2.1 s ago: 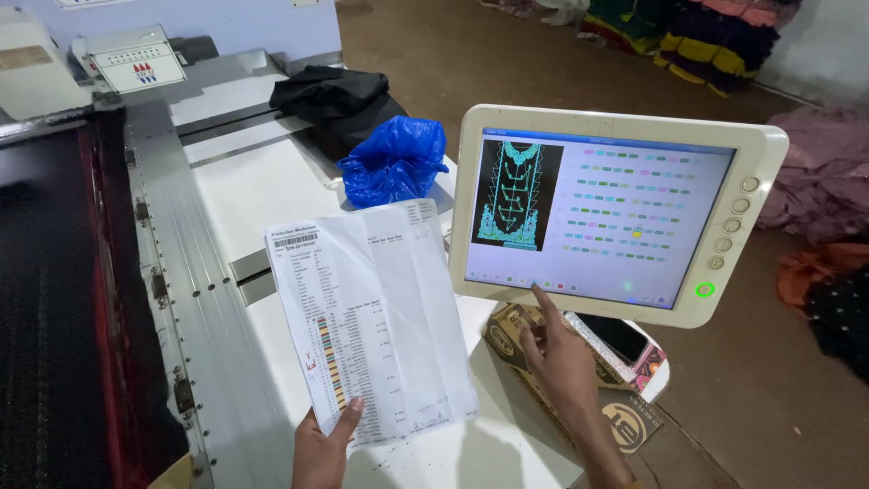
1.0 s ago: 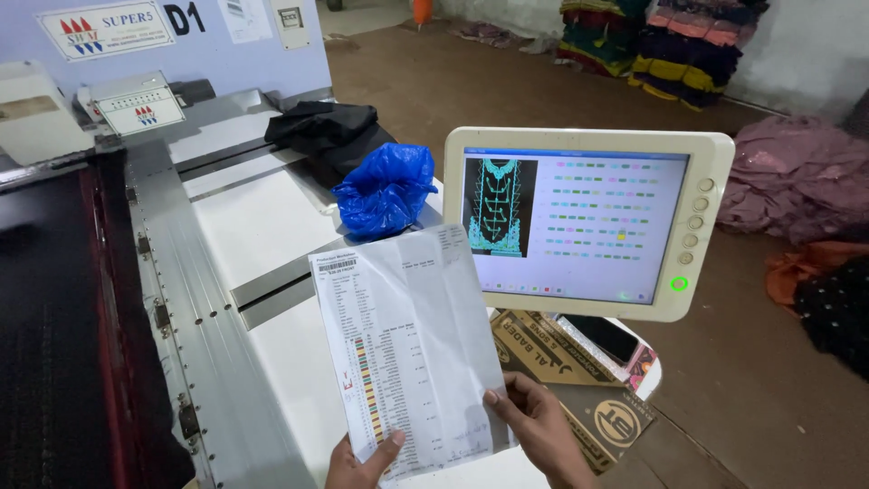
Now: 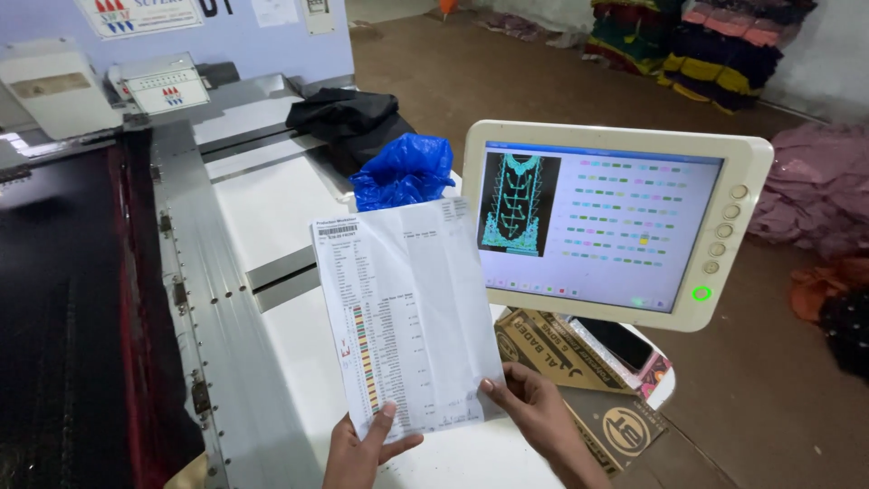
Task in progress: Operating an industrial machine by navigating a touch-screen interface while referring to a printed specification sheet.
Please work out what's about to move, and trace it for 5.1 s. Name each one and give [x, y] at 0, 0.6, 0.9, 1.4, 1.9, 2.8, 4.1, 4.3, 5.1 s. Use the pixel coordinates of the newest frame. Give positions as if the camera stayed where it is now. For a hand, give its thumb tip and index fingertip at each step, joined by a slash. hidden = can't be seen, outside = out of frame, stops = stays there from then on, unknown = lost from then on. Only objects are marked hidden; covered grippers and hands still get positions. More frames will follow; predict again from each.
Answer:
printed specification sheet: [410, 322] [371, 319] [367, 317] [374, 313] [438, 335] [440, 344] stops
left hand: [391, 400]/[383, 387] [375, 411]/[367, 395] [370, 403]/[366, 394] [373, 403]/[367, 392] [413, 423]/[410, 403] [407, 417]/[408, 396] stops
right hand: [483, 383]/[479, 382] [499, 357]/[499, 332] [478, 331]/[480, 284] [477, 330]/[467, 323] [511, 381]/[504, 394] [511, 382]/[498, 378] stops

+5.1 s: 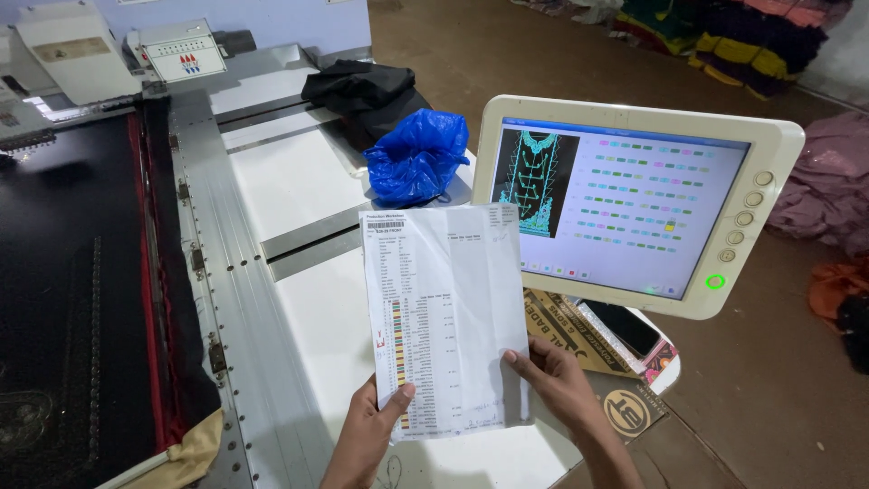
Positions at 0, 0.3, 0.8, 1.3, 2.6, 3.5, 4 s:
printed specification sheet: [448, 321] [448, 321] [441, 316] [438, 314] [438, 311] [421, 293] [398, 288]
left hand: [413, 383]/[416, 366] [413, 383]/[415, 366] [408, 379]/[408, 365] [405, 379]/[406, 362] [414, 383]/[414, 365] [405, 368]/[399, 358] [392, 366]/[377, 350]
right hand: [510, 354]/[500, 353] [508, 354]/[500, 353] [504, 356]/[498, 360] [498, 355]/[495, 358] [499, 354]/[495, 352] [548, 329]/[556, 305] [557, 322]/[581, 292]

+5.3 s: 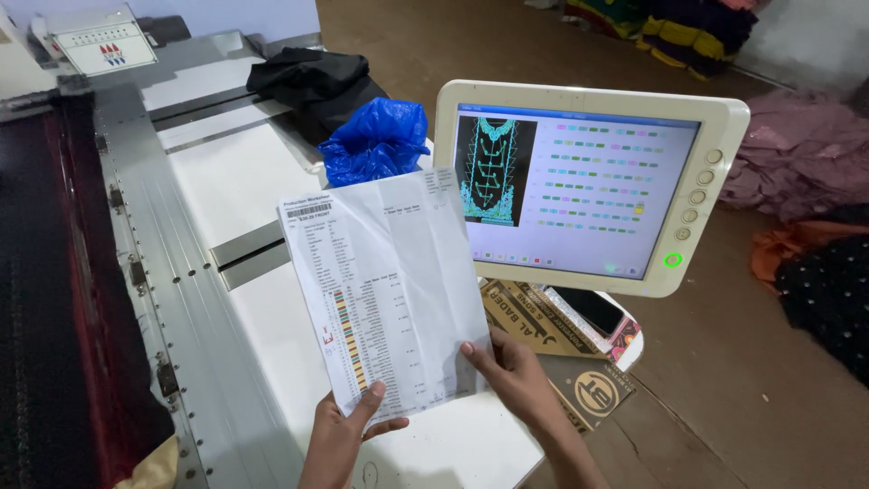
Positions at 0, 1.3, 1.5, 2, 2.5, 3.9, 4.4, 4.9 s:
printed specification sheet: [388, 296] [357, 308] [357, 305] [360, 300] [391, 327] [400, 320] [391, 315] [392, 295]
left hand: [382, 381]/[379, 365] [342, 381]/[338, 370] [342, 379]/[339, 368] [346, 376]/[340, 363] [372, 407]/[369, 390] [384, 395]/[378, 387] [372, 390]/[370, 378] [383, 374]/[372, 362]
right hand: [466, 345]/[462, 355] [494, 312]/[504, 271] [499, 306]/[508, 258] [484, 330]/[477, 294] [466, 371]/[467, 347] [472, 361]/[468, 366] [461, 354]/[458, 366] [466, 335]/[459, 341]

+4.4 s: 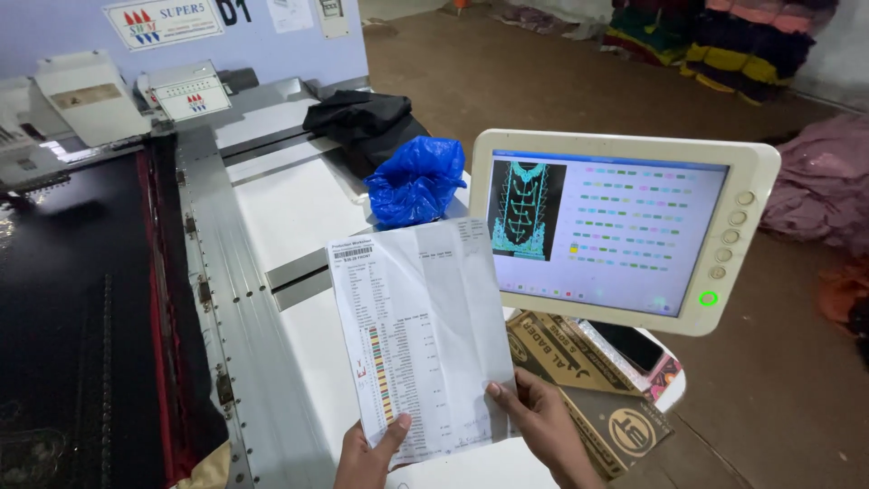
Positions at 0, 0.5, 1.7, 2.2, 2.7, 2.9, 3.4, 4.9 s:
printed specification sheet: [425, 342] [427, 324] [389, 309] [376, 310] [412, 320] [428, 336] [437, 341] [412, 329]
left hand: [406, 413]/[403, 402] [416, 399]/[406, 386] [384, 390]/[373, 373] [372, 391]/[364, 374] [399, 404]/[391, 386] [412, 412]/[405, 400] [423, 410]/[414, 401] [407, 395]/[396, 389]
right hand: [491, 383]/[488, 395] [495, 365]/[489, 371] [516, 343]/[523, 301] [482, 323]/[485, 286] [483, 358]/[476, 361] [495, 369]/[486, 376] [512, 380]/[507, 378] [518, 345]/[507, 331]

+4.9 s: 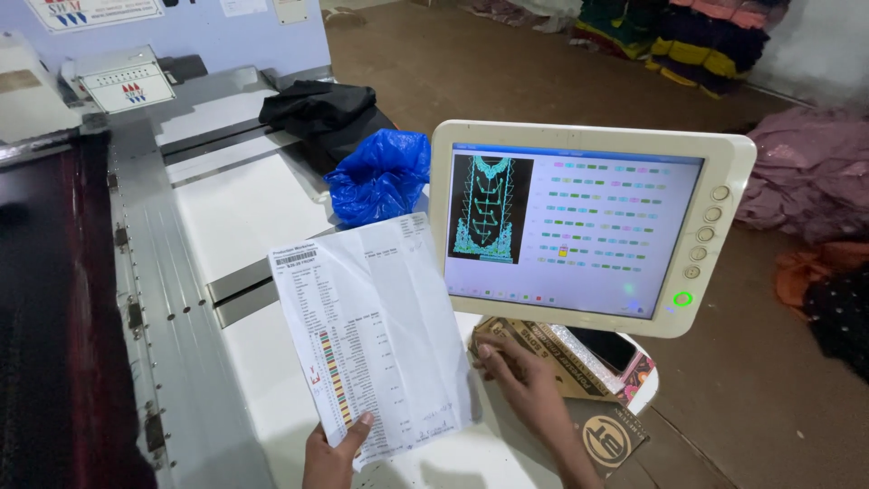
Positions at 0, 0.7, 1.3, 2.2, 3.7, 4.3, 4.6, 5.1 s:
printed specification sheet: [373, 340] [406, 365] [394, 359] [356, 353] [413, 376] [399, 361] [406, 358] [392, 357]
left hand: [368, 413]/[357, 406] [380, 422]/[374, 411] [374, 422]/[369, 414] [350, 413]/[345, 409] [387, 420]/[384, 408] [381, 406]/[379, 399] [383, 411]/[381, 401] [376, 411]/[370, 406]
right hand: [486, 355]/[475, 339] [481, 387]/[476, 396] [466, 378]/[459, 387] [467, 342]/[480, 292] [482, 386]/[475, 388] [472, 372]/[468, 370] [475, 371]/[470, 366] [510, 357]/[520, 320]

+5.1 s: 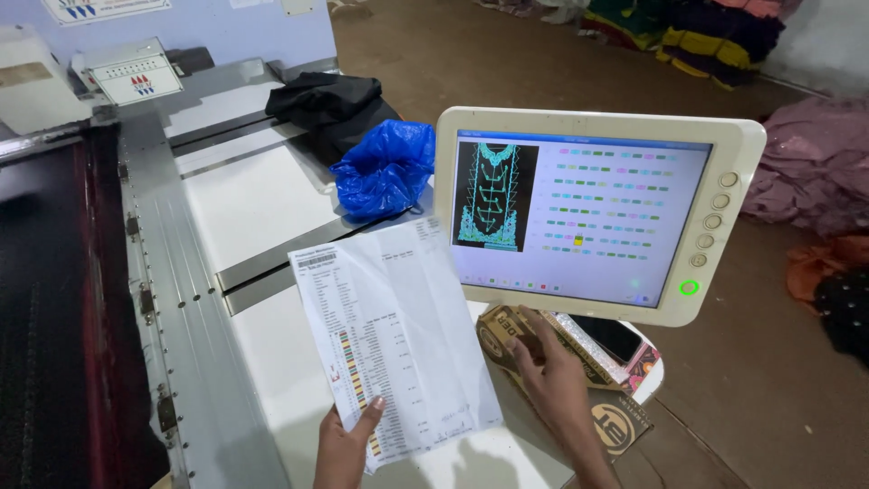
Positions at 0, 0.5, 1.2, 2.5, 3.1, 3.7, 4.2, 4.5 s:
printed specification sheet: [396, 345] [384, 343] [381, 339] [408, 332] [402, 331] [396, 335] stops
right hand: [513, 345]/[524, 308] [499, 338]/[508, 289] [488, 337]/[497, 284] [627, 336]/[651, 303] [607, 342]/[630, 306] [588, 345]/[603, 307] [633, 340]/[657, 302] [617, 345]/[647, 304]

